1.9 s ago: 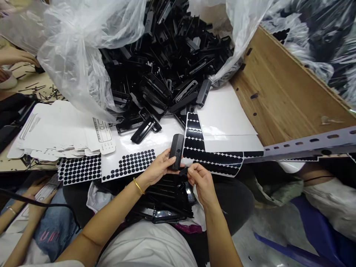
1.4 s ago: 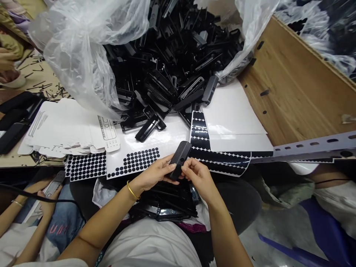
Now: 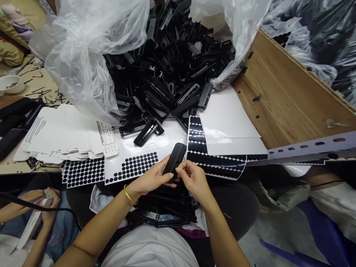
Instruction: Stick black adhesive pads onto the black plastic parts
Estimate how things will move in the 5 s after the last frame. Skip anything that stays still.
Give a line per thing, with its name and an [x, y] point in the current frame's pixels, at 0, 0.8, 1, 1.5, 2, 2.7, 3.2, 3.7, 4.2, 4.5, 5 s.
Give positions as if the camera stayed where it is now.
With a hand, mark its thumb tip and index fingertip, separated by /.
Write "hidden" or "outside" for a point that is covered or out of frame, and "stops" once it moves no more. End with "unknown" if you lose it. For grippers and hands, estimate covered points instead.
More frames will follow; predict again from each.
sheet of oblong black adhesive pads: [211, 158] [215, 160] [215, 154] [217, 157] [217, 157] [220, 155] [222, 156] [222, 155] [220, 153] [218, 158] [218, 157]
left hand: [177, 175]/[180, 153] [199, 178]/[208, 164] [201, 165]/[215, 153] [207, 164]/[213, 162] [207, 160]/[212, 163] [203, 159]/[208, 163] [203, 159]/[207, 162] [204, 168]/[207, 162] [195, 171]/[204, 149] [175, 184]/[178, 176] [179, 195]/[182, 189]
right hand: [176, 167]/[179, 173] [215, 176]/[219, 164] [216, 165]/[213, 155] [219, 166]/[217, 161] [216, 162]/[215, 164] [221, 160]/[223, 167] [247, 166]/[247, 172] [274, 175]/[274, 179] [217, 163]/[220, 147] [216, 169]/[222, 153] [198, 192]/[202, 199]

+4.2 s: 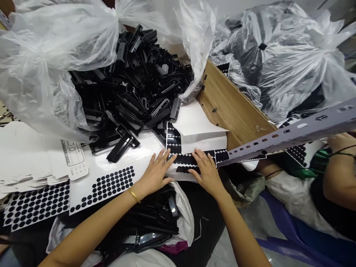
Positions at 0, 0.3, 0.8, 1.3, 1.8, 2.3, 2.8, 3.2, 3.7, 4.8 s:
white woven sack with purple rim: [132, 222] [132, 222] [134, 222] [141, 225] [142, 229] [135, 236] [125, 262] [129, 233] [136, 221] [130, 238]
left hand: [171, 178]/[176, 156] [152, 195]/[155, 186] [157, 206]/[160, 199] [77, 219]/[70, 228] [77, 215]/[78, 210] [83, 211]/[82, 204] outside [74, 229]/[75, 231] [100, 236]/[96, 241] [126, 189]/[123, 180]
right hand: [189, 168]/[189, 152] [188, 174]/[191, 158] [176, 199]/[181, 205] [190, 199]/[193, 205] [195, 207]/[199, 212] [162, 182]/[163, 178] [174, 214]/[174, 219] [172, 182]/[173, 183] [157, 236]/[154, 233] [143, 185]/[137, 177]

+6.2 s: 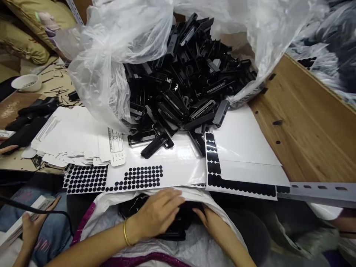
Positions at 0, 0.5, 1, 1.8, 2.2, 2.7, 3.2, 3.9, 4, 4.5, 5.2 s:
black ribbed plastic part: [154, 145] [156, 144] [158, 170] [173, 186] [178, 191] [181, 190] [180, 191] [177, 189] [177, 188] [177, 184] hidden
left hand: [175, 205]/[185, 196] [156, 149]/[154, 148] [159, 169]/[162, 164] [173, 183]/[176, 177] [179, 188]/[182, 187] [182, 187]/[185, 187] [182, 190]/[185, 181] [179, 188]/[183, 178] [179, 187]/[182, 178] [181, 200]/[183, 174] [167, 211]/[171, 189]
right hand: [197, 209]/[193, 203] [166, 188]/[161, 188] [171, 175]/[172, 179] [179, 184]/[178, 189] [219, 195]/[218, 198] [219, 194]/[214, 195] [185, 196]/[187, 203] [179, 194]/[181, 201] [179, 194]/[181, 200] [179, 190]/[180, 196] [184, 198]/[180, 190]

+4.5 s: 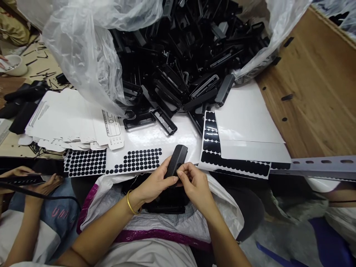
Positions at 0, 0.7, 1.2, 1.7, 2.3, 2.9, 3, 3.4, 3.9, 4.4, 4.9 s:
black ribbed plastic part: [164, 121] [164, 121] [164, 121] [169, 132] [170, 174] [171, 158] [171, 157] [171, 148] [119, 160] [121, 153] [158, 175]
partly used sheet of round black pads: [154, 147] [154, 147] [154, 147] [154, 147] [154, 147] [156, 147] [157, 146] [158, 144] [162, 142] [163, 141] [159, 142]
left hand: [181, 178]/[182, 155] [167, 189]/[170, 170] [172, 182]/[180, 176] [167, 136]/[168, 136] [172, 161]/[177, 161] unknown
right hand: [178, 169]/[179, 175] [184, 177]/[180, 171] [183, 182]/[177, 177] [160, 163]/[158, 167] [175, 169]/[176, 175] [169, 144]/[174, 132] [170, 143]/[176, 130] [182, 123]/[191, 117] [170, 156]/[174, 141] [174, 155]/[176, 144] [227, 172]/[223, 170]

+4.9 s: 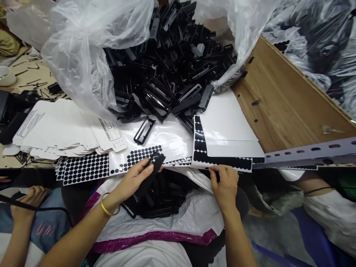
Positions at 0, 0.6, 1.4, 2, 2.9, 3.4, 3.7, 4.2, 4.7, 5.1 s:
black ribbed plastic part: [151, 174] [170, 168] [167, 177] [159, 184] [160, 177] [160, 174] hidden hidden hidden hidden
sheet of oblong black adhesive pads: [217, 158] [208, 154] [210, 157] stops
stack of flat white cartons: [67, 129] [67, 129] [67, 129] [67, 129] [67, 129] [67, 129] [67, 129] [59, 126] [41, 118] [42, 119]
left hand: [155, 165]/[161, 164] [174, 158]/[178, 159] [170, 166]/[172, 158] [166, 173]/[168, 162] [167, 176]/[167, 165] [165, 174]/[166, 164] [168, 190]/[171, 173] [105, 128]/[101, 122] [90, 122]/[93, 122] [153, 133]/[150, 133]
right hand: [213, 168]/[209, 167] [196, 166]/[194, 169] [182, 167]/[183, 170] [173, 169]/[173, 173] [171, 169]/[169, 173] [170, 168]/[168, 172] [181, 163]/[184, 157] [182, 165]/[183, 160] [183, 165]/[183, 161] [164, 165]/[160, 166]

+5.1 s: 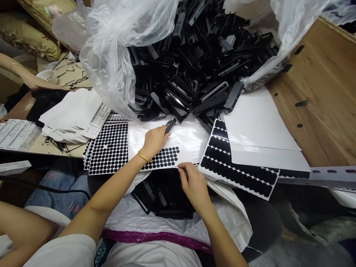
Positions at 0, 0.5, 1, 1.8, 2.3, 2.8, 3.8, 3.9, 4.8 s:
black ribbed plastic part: [167, 128] [169, 157] [175, 163] [177, 168] [180, 166] [211, 158] [188, 173] [188, 173] [188, 170]
sheet of oblong black adhesive pads: [235, 166] [235, 166] [235, 166] [235, 164] [224, 160] [236, 165] stops
left hand: [171, 134]/[167, 133] [170, 155]/[170, 153] [177, 165]/[176, 162] [178, 165]/[177, 164] [181, 164]/[178, 162] [217, 154]/[214, 156] [188, 174]/[192, 165] [188, 174]/[193, 165] [188, 186]/[193, 161]
right hand: [181, 168]/[177, 169] [178, 161]/[179, 165] [181, 165]/[179, 168] [226, 182]/[224, 182] [213, 179]/[210, 182] [216, 178]/[211, 182] [190, 178]/[191, 184] [189, 178]/[191, 184] [189, 177]/[188, 181]

